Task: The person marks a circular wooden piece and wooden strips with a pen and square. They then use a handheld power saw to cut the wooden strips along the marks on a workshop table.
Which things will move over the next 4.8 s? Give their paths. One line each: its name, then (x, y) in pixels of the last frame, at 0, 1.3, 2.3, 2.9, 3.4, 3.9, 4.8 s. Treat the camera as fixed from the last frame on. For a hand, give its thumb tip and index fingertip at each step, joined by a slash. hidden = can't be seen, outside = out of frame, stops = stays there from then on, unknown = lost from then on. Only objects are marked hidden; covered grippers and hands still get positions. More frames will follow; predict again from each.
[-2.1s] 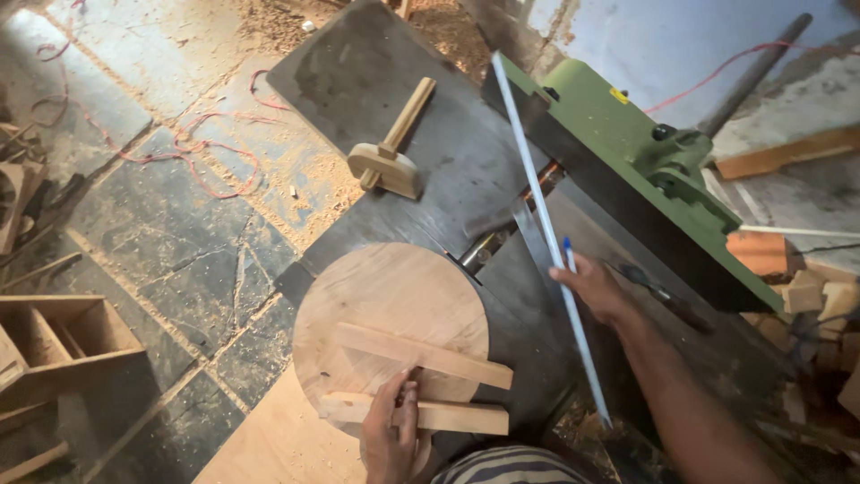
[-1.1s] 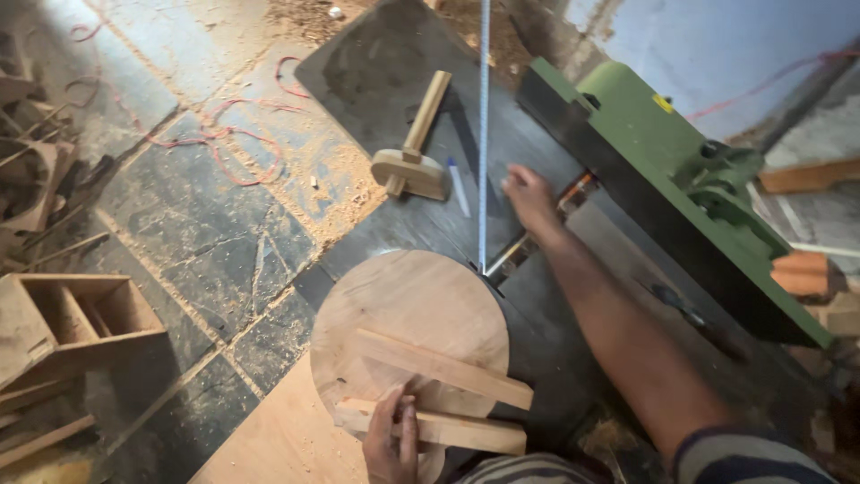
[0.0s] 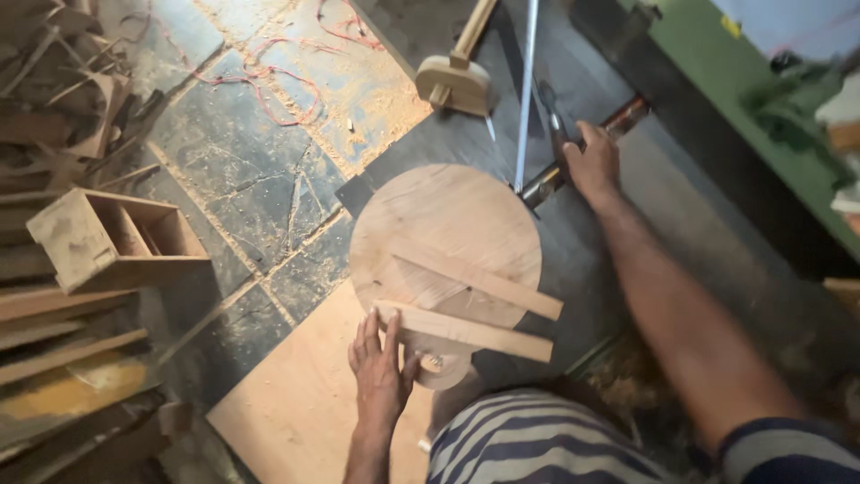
wooden-handled chisel: (556, 124) hidden hidden (578, 134) stops
wooden strip: (477, 280) (711, 291) (719, 299) stops
wooden strip: (461, 331) (689, 298) (716, 320) stops
green handheld circular saw: hidden outside outside outside outside outside (849, 355)
left hand: (419, 355)/(395, 314) (669, 303)/(662, 268) (834, 414)/outside outside unknown
right hand: (559, 133)/(570, 112) outside outside outside outside outside outside

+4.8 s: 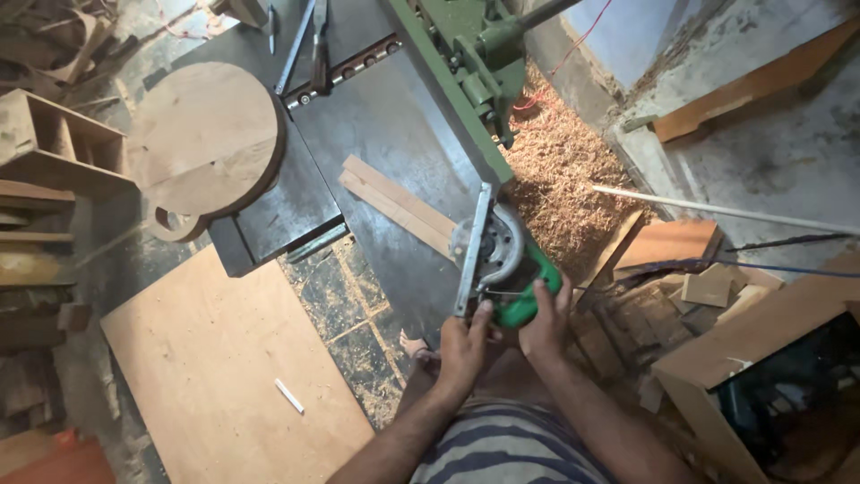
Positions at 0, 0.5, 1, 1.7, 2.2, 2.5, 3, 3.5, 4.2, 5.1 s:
wooden strip: (398, 214) (398, 214) (398, 214) (398, 214) (398, 214) (398, 214) (398, 214) (398, 214) (398, 214) (352, 210)
green handheld circular saw: (503, 262) (509, 265) (510, 259) (514, 254) (509, 252) (513, 253) (511, 251) (515, 251) (523, 259) (523, 259)
left hand: (488, 304)/(495, 321) (475, 303)/(492, 323) (490, 318)/(493, 293) (504, 303)/(504, 298) (512, 304)/(513, 293) (513, 303)/(512, 298) (513, 303)/(512, 297) (515, 308)/(512, 297) (460, 268)/(433, 255) (395, 244)/(359, 232)
right hand: (542, 282)/(549, 266) (542, 295)/(548, 275) (559, 279)/(552, 262) (531, 311)/(512, 306) (524, 316)/(527, 306) (546, 298)/(531, 291) (532, 311)/(537, 299) (546, 291)/(534, 303) (564, 318)/(535, 332) (618, 303)/(590, 311)

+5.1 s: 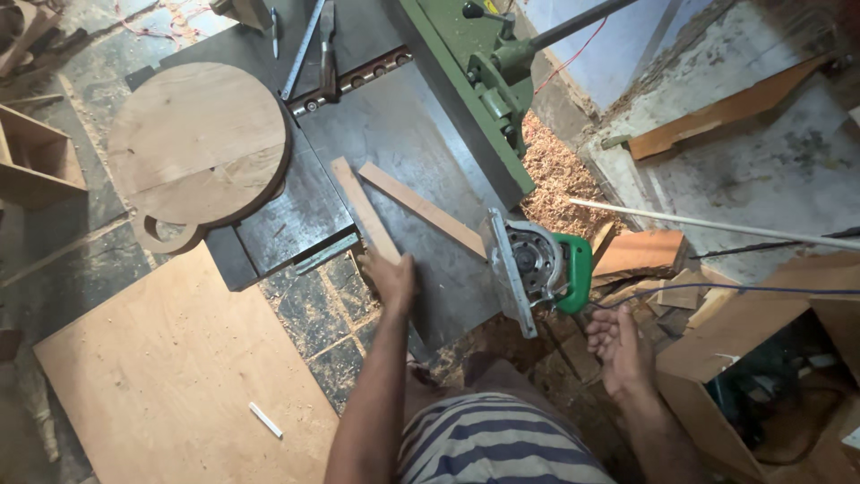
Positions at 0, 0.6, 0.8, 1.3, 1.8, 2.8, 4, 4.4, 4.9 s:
wooden strip: (370, 219) (453, 282) (474, 275) (488, 267) stops
left hand: (408, 254)/(368, 242) (468, 320)/(443, 293) (483, 297)/(455, 271) (496, 295)/(465, 266) (523, 306)/(463, 262) (521, 303)/(459, 259) (524, 304)/(460, 260) stops
right hand: (627, 307)/(599, 316) (587, 245)/(588, 232) (582, 244)/(579, 232) (583, 251)/(581, 238) (557, 314)/(541, 322) (548, 310)/(537, 317) (558, 275)/(561, 242) stops

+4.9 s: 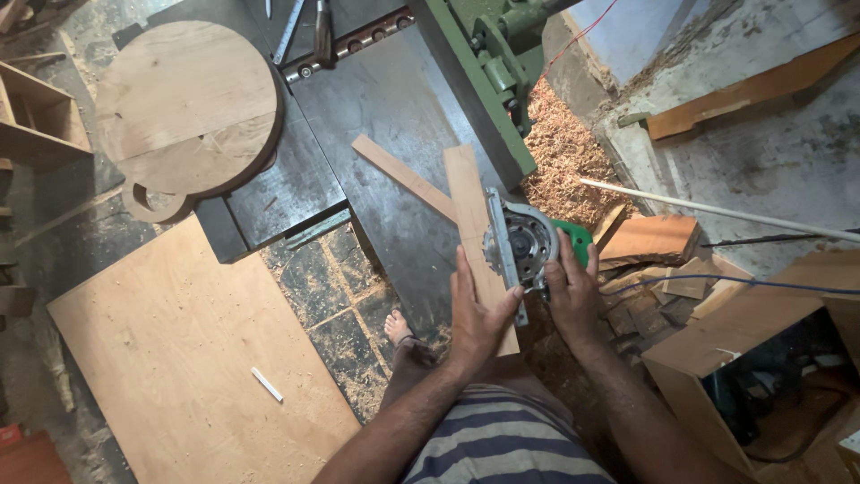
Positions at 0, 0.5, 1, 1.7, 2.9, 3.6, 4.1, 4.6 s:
right hand: (552, 263)/(560, 230) (549, 265)/(558, 232) (548, 265)/(561, 234) (531, 300)/(558, 258) (530, 305)/(562, 259) (544, 301)/(535, 299) stops

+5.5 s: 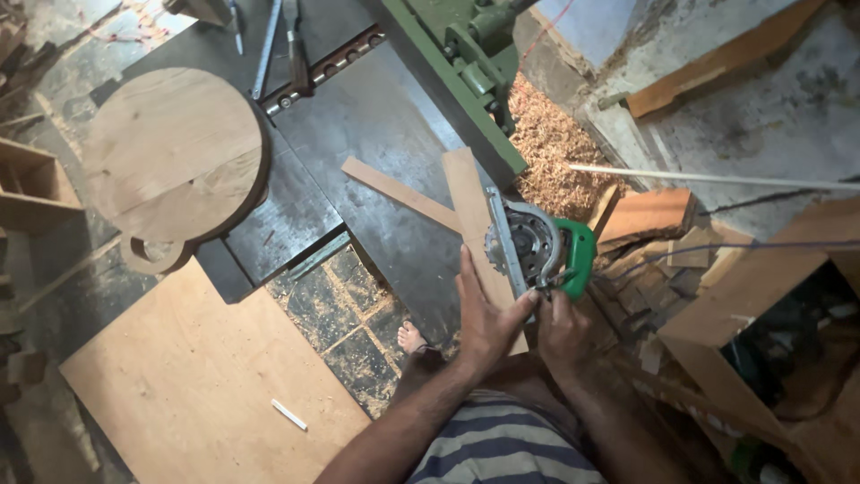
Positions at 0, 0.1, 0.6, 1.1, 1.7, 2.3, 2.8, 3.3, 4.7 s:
wooden strip: (480, 250) (478, 250) (478, 250) (477, 248) (478, 246) (487, 249) (478, 251) (400, 253) (402, 250)
green handheld circular saw: (537, 249) (537, 248) (533, 251) (528, 251) (534, 250) (538, 250) (539, 242) (540, 250) (497, 246)
left hand: (534, 296)/(458, 248) (533, 297)/(459, 248) (527, 299)/(456, 251) (527, 299)/(457, 249) (525, 299)/(457, 246) (532, 300)/(461, 245) (500, 285)/(450, 251) (424, 268)/(384, 253) (487, 293)/(474, 299)
right hand: (541, 297)/(546, 293) (539, 299)/(543, 294) (531, 299)/(544, 290) (527, 296)/(537, 296) (563, 308)/(575, 296) (585, 231)/(575, 222) (582, 227)/(570, 223) (577, 236)/(566, 226) (549, 261)/(528, 253)

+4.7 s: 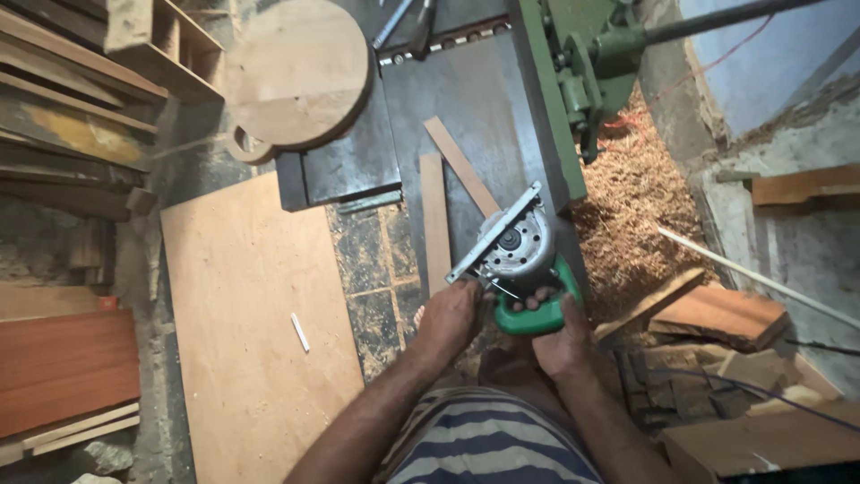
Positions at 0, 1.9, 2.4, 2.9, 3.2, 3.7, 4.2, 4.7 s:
dark metal try square: hidden outside outside outside outside (389, 231) (382, 195) (440, 227)
wooden strip: (464, 169) (464, 169) (464, 169) (464, 169) (464, 169) (464, 169) (464, 169) (497, 222)
wooden strip: (435, 225) (435, 225) (435, 225) (435, 225) (435, 225) (440, 241) (419, 185) (411, 160)
green handheld circular saw: (521, 258) hidden hidden hidden (540, 324) (533, 375) (499, 459) (489, 457)
left hand: (492, 297)/(479, 298) outside outside outside outside (427, 190)/(456, 189) (403, 155)/(432, 149) (464, 176)/(477, 177)

